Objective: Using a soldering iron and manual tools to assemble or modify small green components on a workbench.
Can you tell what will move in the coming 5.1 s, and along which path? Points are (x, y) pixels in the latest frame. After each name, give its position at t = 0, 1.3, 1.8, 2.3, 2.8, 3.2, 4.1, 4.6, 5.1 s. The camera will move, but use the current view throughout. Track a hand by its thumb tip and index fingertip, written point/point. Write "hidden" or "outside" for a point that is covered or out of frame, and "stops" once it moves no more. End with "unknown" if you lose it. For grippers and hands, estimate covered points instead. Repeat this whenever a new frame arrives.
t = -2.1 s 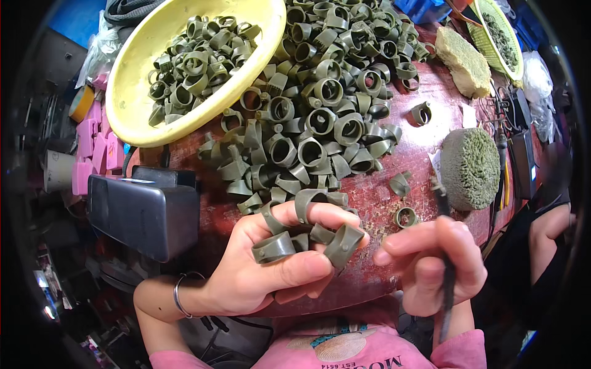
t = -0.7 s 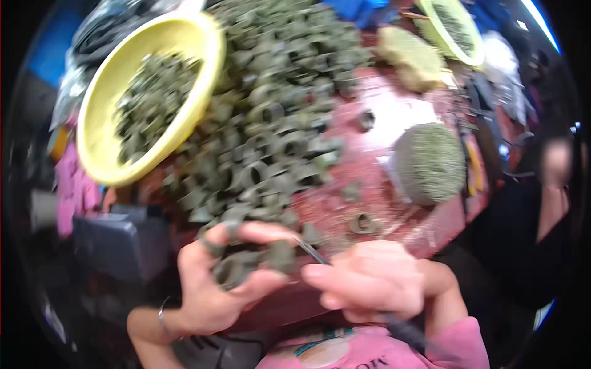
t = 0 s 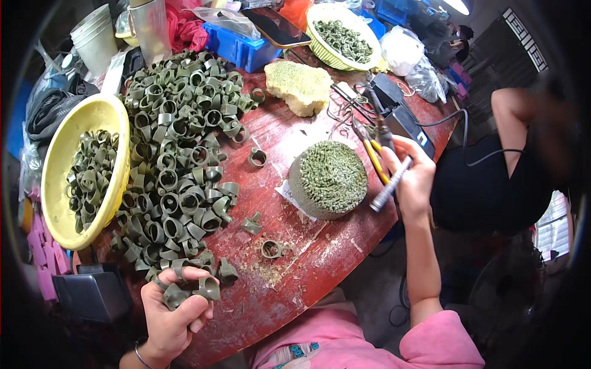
flat metal scraping blade: (395, 179) (318, 310) (315, 306) stops
black soldering iron: (384, 134) (265, 298) stops
left hand: (198, 297)/(196, 278) (220, 300)/(203, 276) stops
right hand: (380, 153)/(385, 147) (278, 322)/(303, 300) stops

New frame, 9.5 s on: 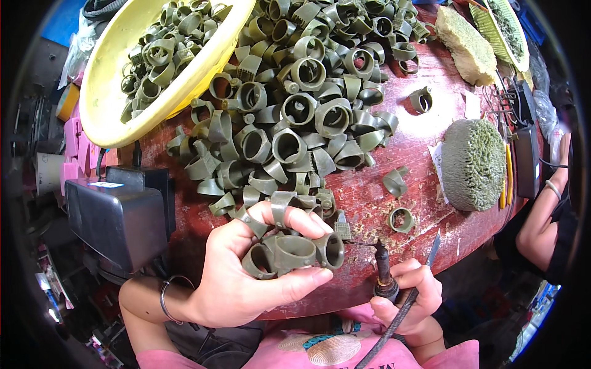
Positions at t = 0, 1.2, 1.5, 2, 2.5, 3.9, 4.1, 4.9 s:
bunch of green wax rings: (289, 248) (297, 253) (297, 253) (295, 253) (295, 253) (292, 259) (290, 259) (277, 250)
flat metal scraping blade: (408, 301) (406, 305) (406, 306) (406, 305) (406, 304) (407, 306) (406, 307) (501, 219)
black soldering iron: (385, 284) (381, 288) (381, 289) (381, 289) (383, 288) (383, 293) (383, 293) (520, 159)
left hand: (322, 278)/(313, 233) (329, 281)/(322, 242) (329, 280)/(322, 241) (328, 282)/(321, 241) (328, 280)/(321, 240) (328, 290)/(323, 247) (327, 289)/(322, 246) (311, 284)/(295, 237)
right hand: (359, 301)/(395, 286) (355, 306)/(391, 292) (355, 305)/(391, 290) (356, 305)/(391, 290) (358, 305)/(391, 290) (358, 309)/(392, 292) (357, 310)/(391, 292) (512, 167)/(520, 183)

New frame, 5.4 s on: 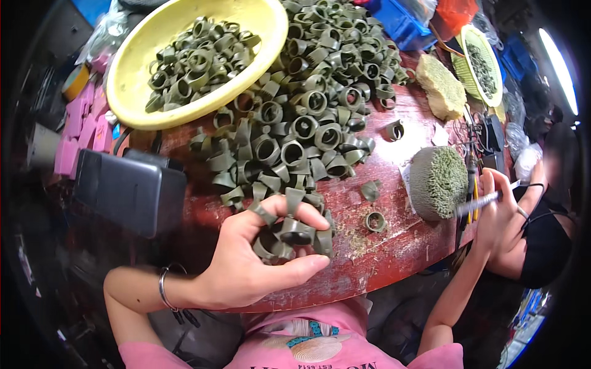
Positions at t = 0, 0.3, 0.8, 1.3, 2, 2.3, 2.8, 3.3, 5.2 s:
bunch of green wax rings: (291, 233) (286, 242) (296, 251) (294, 252) (289, 236) (249, 210) hidden hidden hidden
flat metal scraping blade: (483, 200) (384, 283) (380, 294) (396, 280) (411, 278) (359, 263) (369, 271) (401, 286) (406, 310)
green wax ring: hidden hidden hidden hidden hidden (325, 230) (338, 243) (362, 288) (348, 274)
left hand: (318, 267)/(314, 226) (318, 278)/(322, 238) (322, 290)/(333, 244) (327, 288)/(330, 250) (319, 269)/(317, 229) (290, 230)/(287, 188) (217, 23)/(205, 14) (354, 304)/(375, 266) (343, 291)/(348, 255)
right hand: (486, 174)/(482, 174) (351, 277)/(329, 258) (343, 285)/(342, 268) (403, 280)/(369, 247) (386, 249)/(378, 237) (331, 243)/(342, 220) (346, 237)/(353, 226) (363, 267)/(364, 266) (360, 297)/(363, 287)

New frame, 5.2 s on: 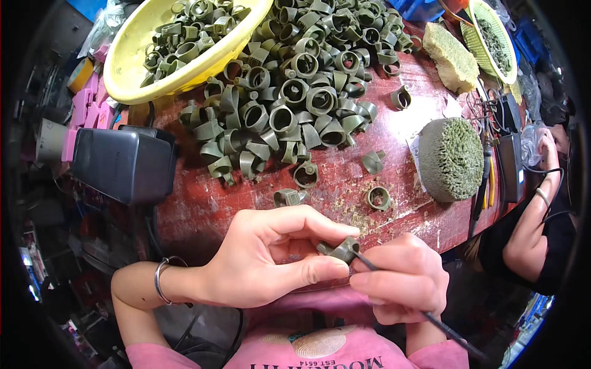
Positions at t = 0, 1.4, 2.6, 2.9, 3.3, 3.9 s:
flat metal scraping blade: (411, 301) (432, 298) (435, 302) (440, 294) (470, 268) (425, 289)
green wax ring: (342, 251) (337, 261) (347, 282) (350, 259) (339, 245) (337, 256)
left hand: (339, 273)/(347, 230) (331, 269)/(348, 238) (335, 311)/(362, 270) (339, 288)/(357, 221) (333, 265)/(350, 216) (337, 287)/(342, 230)
right hand: (359, 281)/(361, 268) (419, 325)/(414, 284) (406, 324)/(417, 294) (439, 306)/(432, 291) (479, 270)/(463, 243) (380, 301)/(384, 269)

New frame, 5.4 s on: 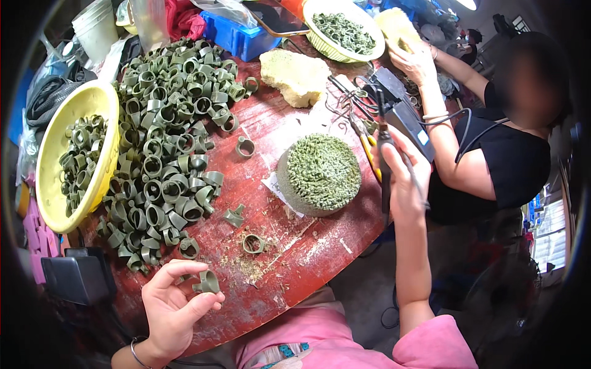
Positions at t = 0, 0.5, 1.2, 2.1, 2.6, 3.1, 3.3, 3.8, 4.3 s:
flat metal scraping blade: (415, 180) (373, 259) (313, 308) (310, 307) (312, 305) (312, 305) (313, 305) stops
black soldering iron: (384, 138) (357, 230) (269, 302) stops
left hand: (214, 298)/(202, 270) (204, 295)/(190, 265) (216, 306)/(196, 270) (220, 308)/(192, 272) stops
right hand: (378, 151)/(382, 141) (347, 244)/(370, 242) (272, 327)/(300, 305) (270, 329)/(296, 303) (273, 328)/(297, 302) (273, 329)/(297, 302) (275, 330)/(299, 303) stops

